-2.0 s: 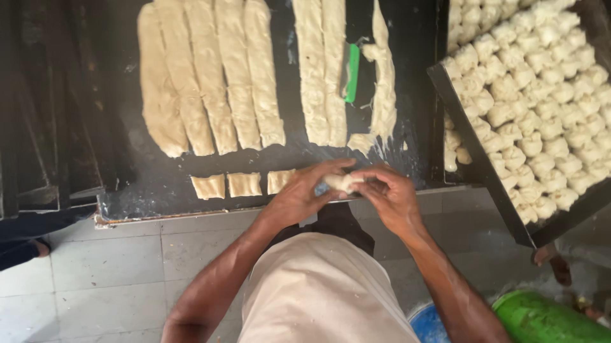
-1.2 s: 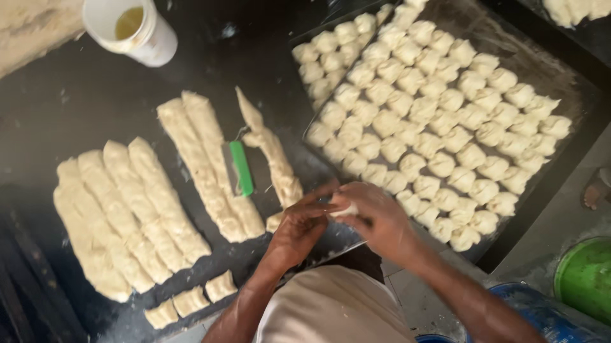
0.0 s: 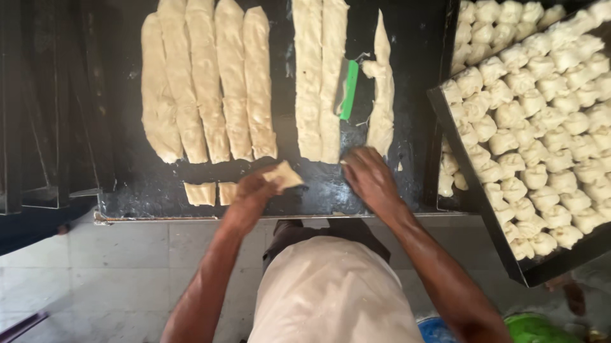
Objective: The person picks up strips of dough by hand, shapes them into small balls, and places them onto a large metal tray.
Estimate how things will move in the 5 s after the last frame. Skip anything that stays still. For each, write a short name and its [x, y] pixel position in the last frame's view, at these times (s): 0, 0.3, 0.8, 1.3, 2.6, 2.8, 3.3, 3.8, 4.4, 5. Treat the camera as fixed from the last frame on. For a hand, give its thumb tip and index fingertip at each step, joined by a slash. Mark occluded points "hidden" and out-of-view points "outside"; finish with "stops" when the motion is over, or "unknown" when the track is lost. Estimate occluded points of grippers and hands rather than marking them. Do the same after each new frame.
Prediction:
small dough piece: [284, 176] [317, 201] [301, 201] [317, 214] outside outside outside hidden hidden hidden
small dough piece: [228, 193] [228, 193] [228, 193] [228, 193] [228, 193] [240, 192] [255, 177] [308, 208] [311, 207] [363, 195]
left hand: [277, 178]/[279, 169] [305, 203]/[310, 185] [290, 210]/[304, 189] [311, 203]/[317, 187] [269, 169]/[265, 148] [244, 208]/[252, 193] [253, 189]/[254, 169] [300, 220]/[313, 186] [306, 226]/[318, 207] [364, 195]/[365, 183]
right hand: [350, 170]/[350, 165] [334, 213]/[337, 197] [298, 227]/[292, 212] [329, 236]/[319, 224] [596, 53]/outside [596, 77]/outside [390, 153]/[393, 136] [315, 214]/[318, 188] [322, 221]/[323, 189] [371, 200]/[375, 176]

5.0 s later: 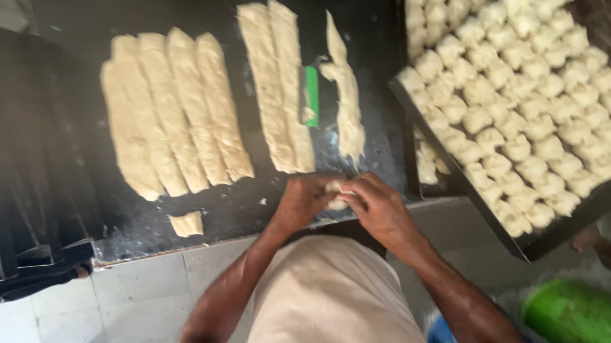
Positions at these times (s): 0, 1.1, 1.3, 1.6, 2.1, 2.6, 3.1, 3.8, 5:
small dough piece: [187, 224] [192, 216] [200, 231] [234, 226] [300, 218] [284, 237] [306, 212] [461, 146] hidden
left hand: [338, 193]/[340, 179] [184, 218]/[173, 211] [199, 233]/[186, 230] [231, 234]/[230, 215] [301, 222]/[305, 210] [285, 235]/[301, 217] [307, 207]/[311, 189] [429, 170]/[453, 153] [174, 237]/[176, 222]
right hand: [344, 198]/[342, 173] [569, 63]/[582, 47] [379, 155]/[383, 145] [345, 153]/[343, 143] [336, 235]/[338, 210] [295, 250]/[290, 238] [326, 255]/[317, 246] [464, 140]/[457, 132] [241, 54]/[251, 31]

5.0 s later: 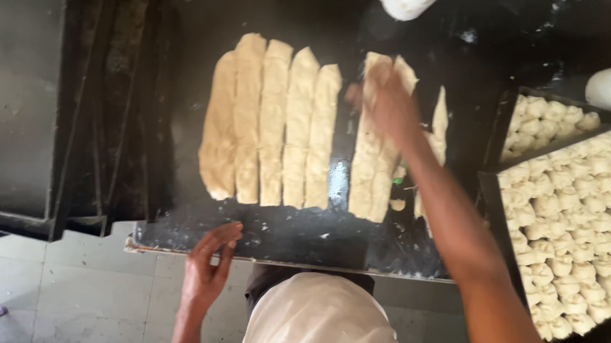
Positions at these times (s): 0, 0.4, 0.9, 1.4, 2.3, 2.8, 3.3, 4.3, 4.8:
green dough scraper: [399, 177] [399, 177] [399, 177] [399, 177] [399, 177] [399, 177] [399, 177] [249, 203] [323, 226]
long dough strip: [368, 138] [367, 146] [391, 267] [332, 251] [335, 248] [310, 256] [321, 253] [319, 244] [352, 257]
small dough piece: hidden hidden hidden hidden hidden hidden hidden [200, 226] [195, 243]
left hand: [227, 245]/[233, 230] [212, 257]/[217, 235] [350, 233]/[371, 205] [338, 281]/[333, 239] [287, 254]/[281, 229] [222, 262]/[231, 222] [225, 254]/[227, 224] [202, 240]/[200, 219] [193, 260]/[201, 235]
right hand: [356, 96]/[373, 80] [354, 116]/[376, 92] [418, 314]/[413, 262] [405, 279]/[408, 242] [320, 280]/[352, 238] [208, 304]/[246, 245] [397, 153]/[423, 142] [230, 216]/[237, 197] [309, 232]/[322, 220]

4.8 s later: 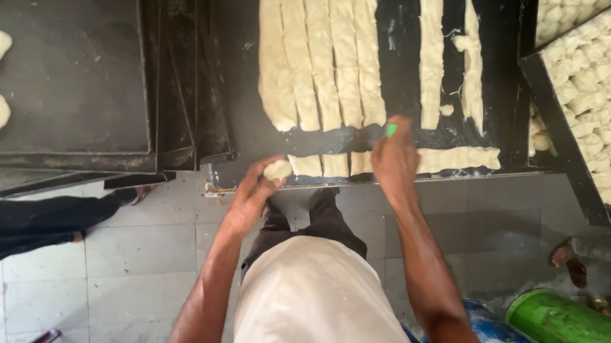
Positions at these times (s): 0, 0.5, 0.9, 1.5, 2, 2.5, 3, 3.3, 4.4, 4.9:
green dough scraper: [391, 131] [442, 127] [480, 125] [388, 67] stops
small dough piece: [277, 171] [326, 173] [356, 160] [407, 153] [418, 153] [394, 149] [418, 138] [480, 121] hidden hidden
left hand: [280, 184]/[279, 164] [333, 182]/[332, 169] [358, 168]/[350, 153] [410, 155]/[407, 148] [418, 154]/[413, 143] [391, 147]/[406, 140] [406, 142]/[411, 131] [475, 125]/[472, 122] [469, 123]/[473, 108] [437, 157]/[449, 147]
right hand: [378, 141]/[390, 123] [440, 137]/[454, 122] [478, 134]/[497, 117] [504, 99]/[502, 84] [472, 175]/[472, 166] [399, 170]/[404, 148] [435, 167]/[427, 161] [491, 127]/[494, 110] unknown

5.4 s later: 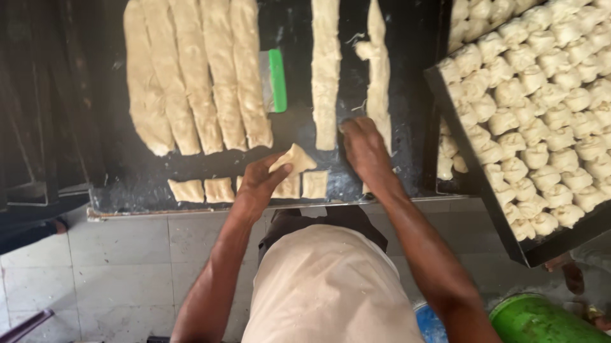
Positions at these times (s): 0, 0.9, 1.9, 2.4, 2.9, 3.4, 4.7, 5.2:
small dough piece: [294, 160] [328, 182] outside hidden hidden hidden hidden hidden
small dough piece: [385, 182] [385, 182] [385, 182] [385, 182] [368, 168] [331, 157] [349, 165] [456, 178]
left hand: [292, 168]/[289, 152] [324, 198]/[332, 179] [379, 110]/[382, 100] [360, 173]/[365, 159] [364, 170]/[369, 154] [329, 162]/[334, 150] [350, 173]/[348, 155] [445, 175]/[461, 162]
right hand: [348, 142]/[345, 135] [339, 193]/[345, 167] outside [473, 189]/[475, 181] [401, 166]/[394, 157] [393, 157]/[393, 150] [373, 203]/[380, 165] [463, 178]/[466, 163]

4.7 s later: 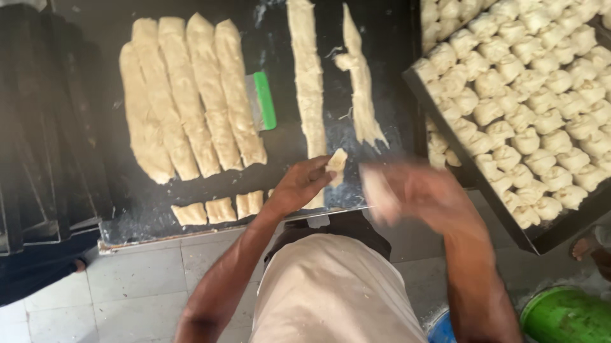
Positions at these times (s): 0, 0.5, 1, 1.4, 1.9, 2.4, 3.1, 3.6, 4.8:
small dough piece: [336, 166] [442, 163] hidden hidden hidden hidden hidden hidden hidden
small dough piece: [315, 199] [315, 199] [315, 199] [299, 170] [316, 181] [305, 198] [311, 184] [383, 153] hidden
small dough piece: [282, 194] [282, 194] [282, 194] [282, 194] [282, 194] [282, 194] [282, 194] [282, 194] [279, 177]
left hand: [336, 173]/[333, 156] [428, 162]/[442, 148] [324, 180]/[329, 162] [286, 173]/[290, 168] [309, 190]/[312, 179] [304, 211]/[307, 174] [310, 192]/[316, 168] [381, 159]/[386, 152] [262, 177]/[266, 170]
right hand: [358, 198]/[359, 161] [444, 163]/[445, 147] outside [425, 138]/[425, 131] [376, 154]/[370, 143] [306, 201]/[308, 182] [326, 199]/[324, 188] [389, 181]/[388, 158] [389, 136]/[388, 126]

